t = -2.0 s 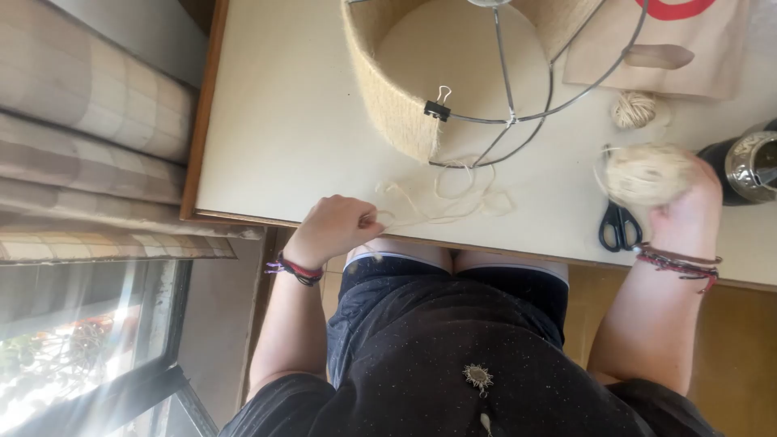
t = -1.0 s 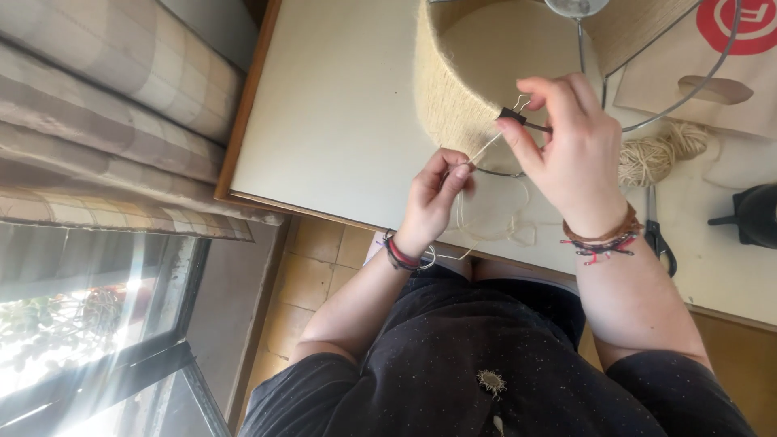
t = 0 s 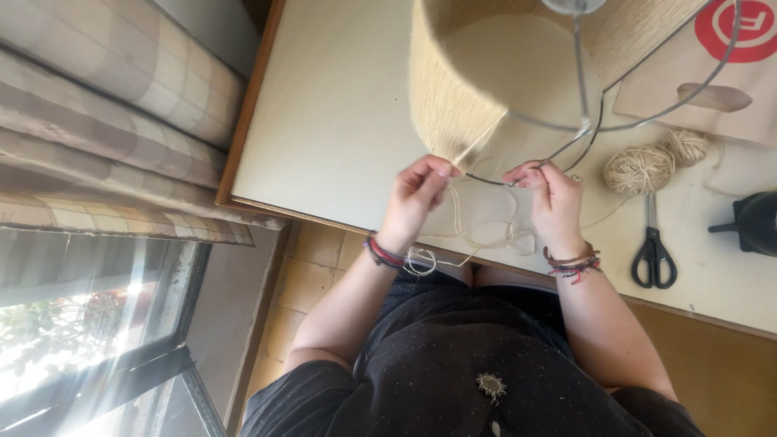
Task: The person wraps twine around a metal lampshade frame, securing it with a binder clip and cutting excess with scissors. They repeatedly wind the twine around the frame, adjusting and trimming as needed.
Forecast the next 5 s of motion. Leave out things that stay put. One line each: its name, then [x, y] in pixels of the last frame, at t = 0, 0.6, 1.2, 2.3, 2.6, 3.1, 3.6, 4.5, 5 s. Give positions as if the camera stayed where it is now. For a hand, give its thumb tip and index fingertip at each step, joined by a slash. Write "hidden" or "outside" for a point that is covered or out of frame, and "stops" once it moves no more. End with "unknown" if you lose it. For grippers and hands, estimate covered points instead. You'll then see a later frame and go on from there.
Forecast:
twine-wrapped metal lampshade frame: [534, 67] [532, 67] [561, 75] [578, 60] [574, 62] [582, 50] [582, 48] [572, 30] [575, 34]
left hand: [447, 164]/[457, 170] [503, 191]/[500, 200] [497, 203]/[495, 223] [589, 82]/[552, 107] [615, 104]/[536, 102] [620, 43]/[587, 85] [472, 189]/[486, 200] [493, 172]/[492, 198] [497, 171]/[493, 197]
right hand: [530, 166]/[516, 178] [602, 128]/[576, 158] [530, 211]/[523, 204] [576, 141]/[571, 92] [593, 125]/[579, 39] [637, 127]/[621, 127] [693, 72]/[676, 89] [652, 210]/[628, 214] [683, 81]/[711, 45]

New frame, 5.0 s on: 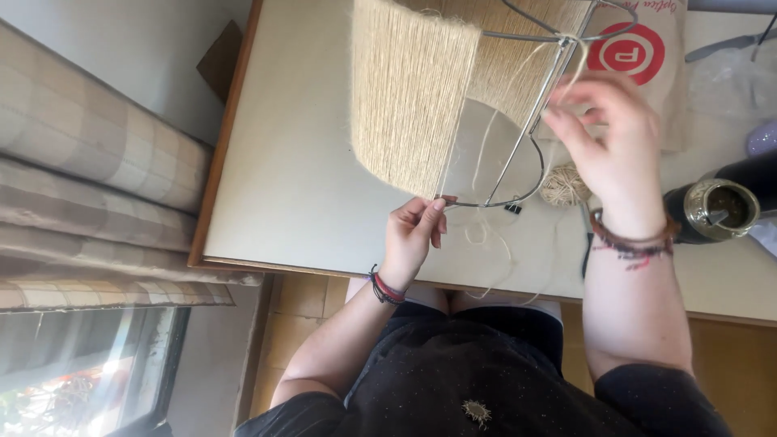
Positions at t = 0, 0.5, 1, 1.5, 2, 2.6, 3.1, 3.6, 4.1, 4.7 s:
twine-wrapped metal lampshade frame: [474, 85] [475, 81] [481, 78] [475, 71] [479, 86] [477, 94] [483, 94] [490, 91] [480, 89] [490, 95]
left hand: [440, 201]/[441, 225] [438, 195]/[450, 210] [447, 203]/[447, 232] [451, 195]/[451, 224] [457, 196]/[461, 222] [451, 214]/[450, 221] [450, 207]/[440, 203] [491, 79]/[465, 91] [501, 122]/[459, 154] [507, 82]/[496, 111]
right hand: [562, 112]/[575, 83] [584, 235]/[595, 235] [574, 104]/[580, 91] [584, 215]/[596, 242] [514, 197]/[535, 183] [466, 200]/[461, 198] [477, 215]/[449, 205] [476, 207]/[458, 191] [503, 141]/[480, 89] [535, 157]/[533, 136]

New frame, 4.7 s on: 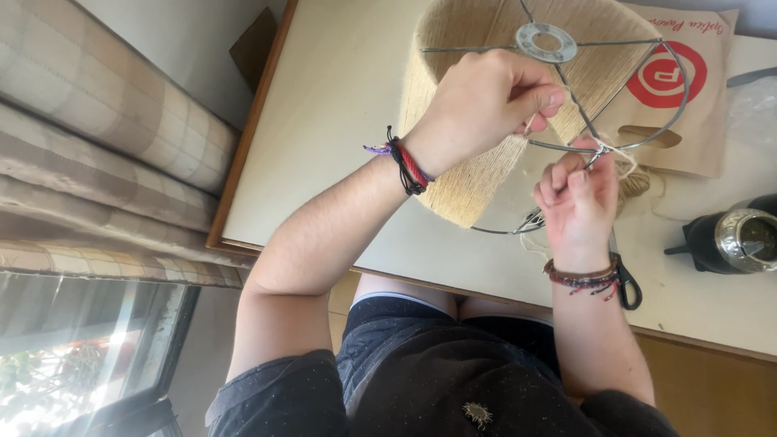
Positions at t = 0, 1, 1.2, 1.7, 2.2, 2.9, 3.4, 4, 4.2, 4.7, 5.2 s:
twine-wrapped metal lampshade frame: [534, 103] [527, 99] [529, 91] [516, 80] [517, 85] [529, 95] [541, 99] [534, 105] [534, 107] [528, 115] [535, 101]
left hand: [561, 92]/[545, 121] [478, 223]/[479, 225] [486, 219]/[484, 234] [480, 205]/[480, 224] [482, 203]/[481, 225] [475, 208]/[475, 230] [486, 208]/[486, 229] [485, 210]/[487, 226] [477, 217]/[478, 231] [480, 218]/[478, 214] [514, 126]/[507, 109]
right hand: [575, 171]/[573, 149] [613, 124]/[608, 142] [603, 129]/[629, 129] [574, 238]/[555, 242] [596, 216]/[605, 192] outside/[776, 195] [620, 239]/[639, 239] [527, 191]/[528, 183] [513, 205]/[491, 200] [512, 223]/[480, 218] [509, 219]/[484, 210]

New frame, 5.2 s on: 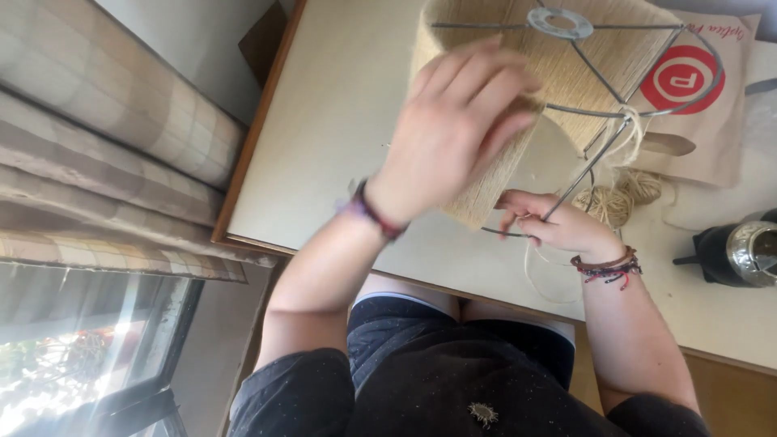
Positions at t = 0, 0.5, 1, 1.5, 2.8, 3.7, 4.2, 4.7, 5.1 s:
twine-wrapped metal lampshade frame: [546, 103] [538, 102] [553, 101] [552, 101] [510, 109] stops
black binder clip: [542, 221] [542, 221] [542, 221] [542, 221] [542, 221] [515, 176] [504, 166] stops
left hand: [526, 128]/[518, 110] [546, 151]/[493, 162] [569, 123]/[564, 145] [570, 136]/[573, 152] [479, 228]/[482, 236] [482, 230]/[484, 236] [478, 230]/[483, 235] [480, 236]/[484, 243] [472, 244]/[476, 228]
right hand: [514, 222]/[490, 211] [553, 176]/[536, 122] [587, 181]/[582, 161] [618, 163]/[595, 179] [565, 204]/[560, 192] [533, 173]/[536, 180] [603, 183]/[612, 175] [542, 211]/[553, 206] [607, 267]/[606, 265]

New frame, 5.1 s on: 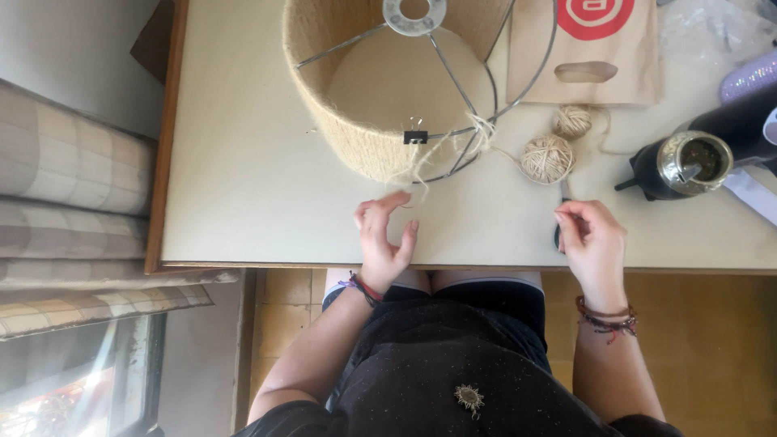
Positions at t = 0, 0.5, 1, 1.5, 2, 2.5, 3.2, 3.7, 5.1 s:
twine-wrapped metal lampshade frame: [407, 73] [407, 73] [407, 73] [404, 72] [396, 60] [397, 68] [417, 69] [412, 73] [412, 73]
large ball of twine: [548, 159] [548, 159] [548, 159] [545, 156] [464, 148] [444, 140] [432, 137] [424, 81] [507, 281]
black-handled scissors: [563, 216] [563, 216] [563, 216] [563, 216] [532, 222] [512, 226] [567, 187] stops
left hand: [415, 220]/[415, 203] [430, 243]/[437, 233] [511, 265]/[524, 215] [441, 198]/[445, 172] [435, 178]/[444, 171] [431, 183]/[439, 178] [429, 209]/[434, 203] [444, 113]/[406, 48] [511, 305]/[530, 253]
right hand: [553, 211]/[552, 209] [498, 169]/[501, 173] [560, 282]/[545, 265] [530, 185]/[555, 130] [468, 190]/[505, 134] [508, 245]/[524, 220] [434, 161]/[427, 109] [420, 132]/[413, 75] [518, 213]/[512, 210]

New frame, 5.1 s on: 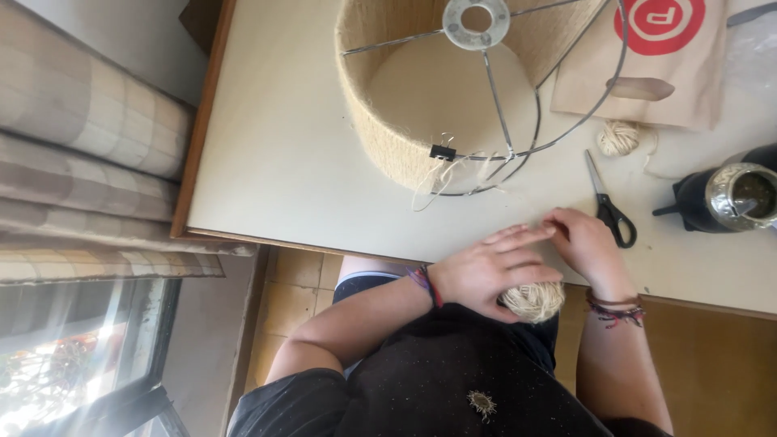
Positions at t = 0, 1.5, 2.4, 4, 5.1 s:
twine-wrapped metal lampshade frame: [467, 83] [482, 59] [478, 64] [478, 64] [472, 56]
large ball of twine: [533, 297] [492, 131] [486, 82] [548, 307] hidden
left hand: [531, 321]/[558, 271] [457, 236]/[457, 203] [495, 111]/[474, 76] [580, 296]/[576, 298] [512, 222]/[523, 223]
right hand: [546, 228]/[540, 224] [501, 160]/[497, 171] [489, 96]/[484, 65] [595, 210]/[530, 220] [505, 125]/[499, 132]

